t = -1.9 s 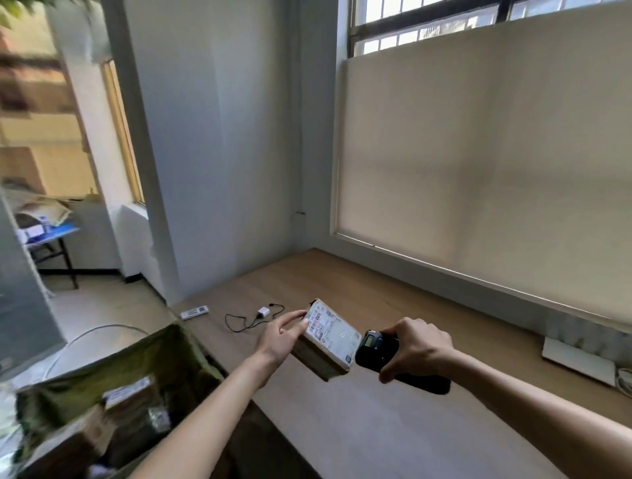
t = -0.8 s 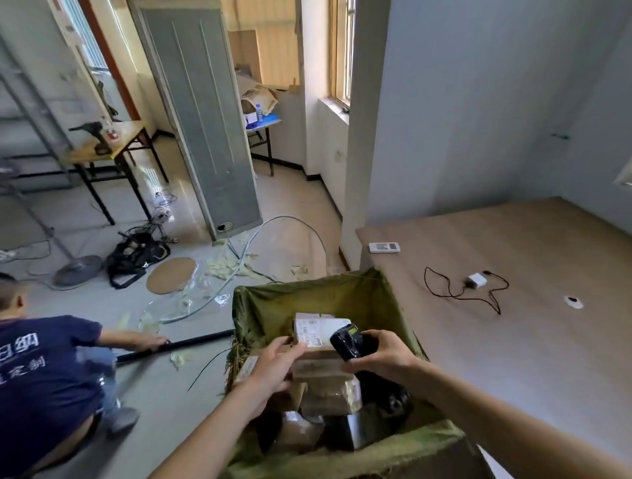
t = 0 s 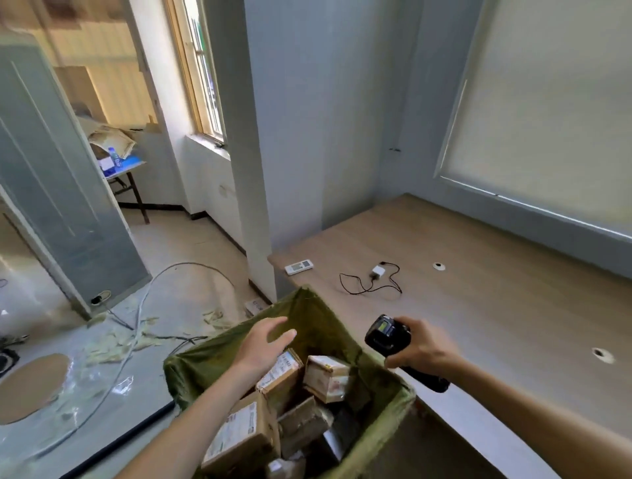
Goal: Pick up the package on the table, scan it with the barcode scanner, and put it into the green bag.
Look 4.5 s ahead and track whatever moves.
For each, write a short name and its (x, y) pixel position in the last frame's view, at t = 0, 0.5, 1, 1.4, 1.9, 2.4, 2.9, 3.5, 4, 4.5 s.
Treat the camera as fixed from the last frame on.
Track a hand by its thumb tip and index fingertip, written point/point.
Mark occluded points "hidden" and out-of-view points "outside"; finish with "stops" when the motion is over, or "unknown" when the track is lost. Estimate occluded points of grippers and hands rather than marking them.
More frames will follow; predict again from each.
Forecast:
black barcode scanner: (405, 353) outside hidden hidden hidden hidden hidden hidden hidden hidden
left hand: (293, 330)/(287, 318) (587, 343)/(553, 301) unknown
right hand: (383, 366)/(385, 330) outside unknown

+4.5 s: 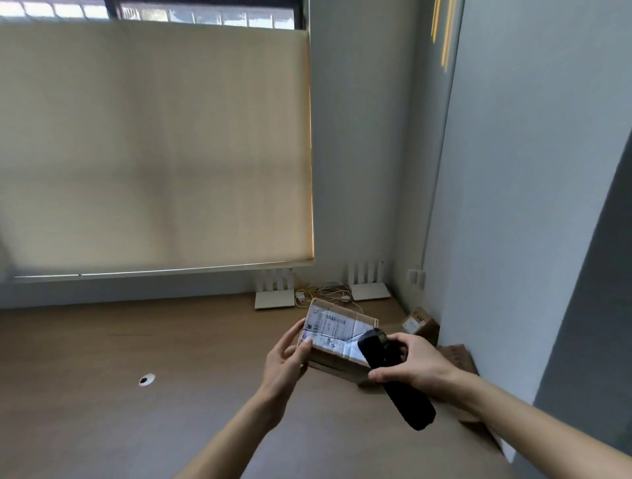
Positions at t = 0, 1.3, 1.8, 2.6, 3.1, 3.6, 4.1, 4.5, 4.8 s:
black barcode scanner: (396, 378) outside outside hidden hidden outside outside (12, 444) (242, 474)
wide cardboard box with printed label: (339, 341) outside outside hidden hidden hidden hidden hidden hidden
left hand: (314, 342)/(309, 320) outside outside unknown
right hand: (370, 383)/(379, 343) outside outside unknown

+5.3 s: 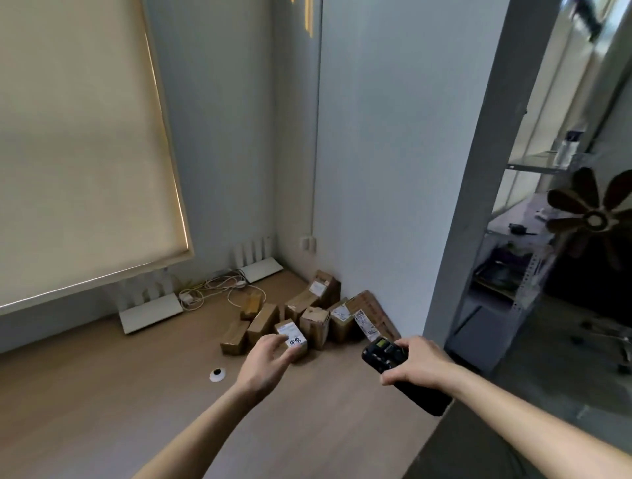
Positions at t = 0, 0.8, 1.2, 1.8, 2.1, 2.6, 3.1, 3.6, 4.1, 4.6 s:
black barcode scanner: (406, 375) (409, 343) (399, 350) (399, 326) (389, 310) (335, 284) (283, 294) (267, 301) (260, 306) (207, 334)
long cardboard box with red-printed tape: (372, 317) (372, 317) (375, 317) (360, 310) (341, 304) (271, 298) (181, 280) (147, 287) (131, 301) (15, 367)
left hand: (300, 343)/(289, 337) (364, 299)/(350, 295) (366, 301)/(352, 295) (345, 289)/(339, 285) (317, 289)/(308, 282) (239, 294)/(222, 270) (155, 296)/(125, 284) (123, 307)/(82, 298) (106, 324)/(58, 317) outside
right hand: (376, 382)/(388, 350) (393, 338)/(402, 336) (386, 344)/(393, 341) (387, 324)/(391, 316) (375, 305)/(379, 297) (316, 289)/(319, 274) (258, 309)/(267, 281) (238, 321)/(250, 288) (233, 327)/(243, 293) (173, 369)/(186, 324)

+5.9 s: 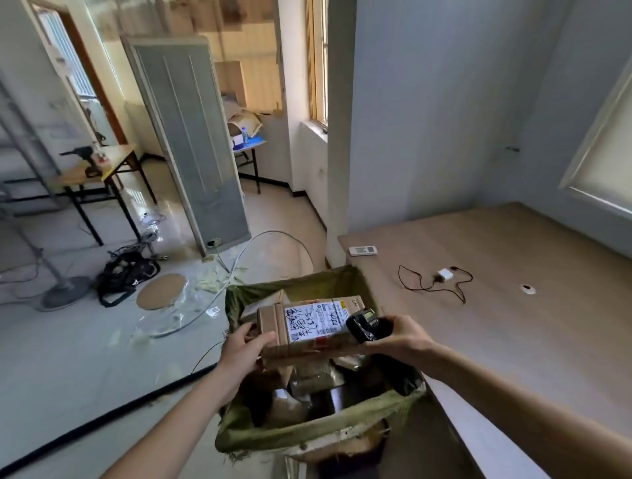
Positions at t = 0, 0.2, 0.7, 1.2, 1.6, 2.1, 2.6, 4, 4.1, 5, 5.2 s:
black barcode scanner: (383, 344) (380, 378) (387, 385) (577, 427) hidden hidden hidden hidden hidden hidden hidden
long cardboard box with red-printed tape: (312, 330) (315, 359) (333, 388) stops
left hand: (275, 334)/(261, 324) (283, 362)/(270, 350) (281, 370)/(271, 360) (379, 318)/(378, 305) outside unknown
right hand: (356, 353)/(367, 339) (358, 385)/(365, 369) (363, 396)/(373, 369) (526, 418)/(543, 385) unknown

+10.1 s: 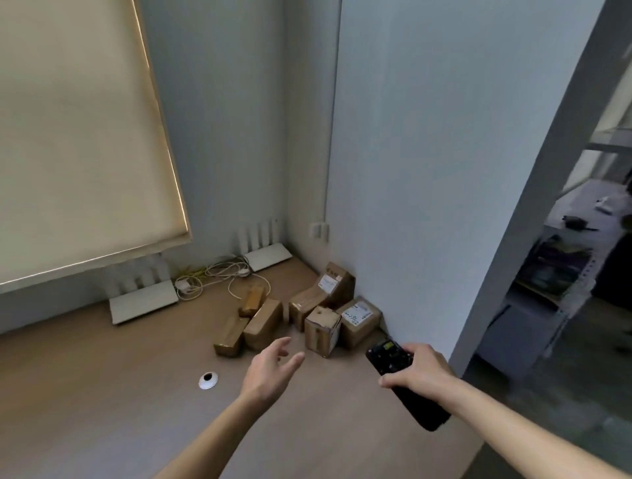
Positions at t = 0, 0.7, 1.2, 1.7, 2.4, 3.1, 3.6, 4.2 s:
black barcode scanner: (408, 385) (358, 334) (342, 330) (338, 330) (322, 367) (351, 380) (370, 377) (403, 362)
cube cardboard box with purple tape: (322, 331) (322, 331) (317, 331) (311, 331) (268, 346) (270, 342) (290, 349) (283, 350)
left hand: (305, 351)/(290, 336) (316, 315)/(302, 308) (319, 331)/(309, 319) (301, 319)/(293, 319) (271, 366)/(238, 337) (244, 360)/(236, 342) (285, 367)/(260, 341) (288, 360)/(250, 330)
right hand: (375, 384)/(394, 350) (341, 330)/(349, 326) (329, 323)/(335, 319) (323, 321)/(330, 310) (293, 363)/(300, 326) (319, 392)/(309, 342) (344, 411)/(327, 343) (380, 394)/(364, 338)

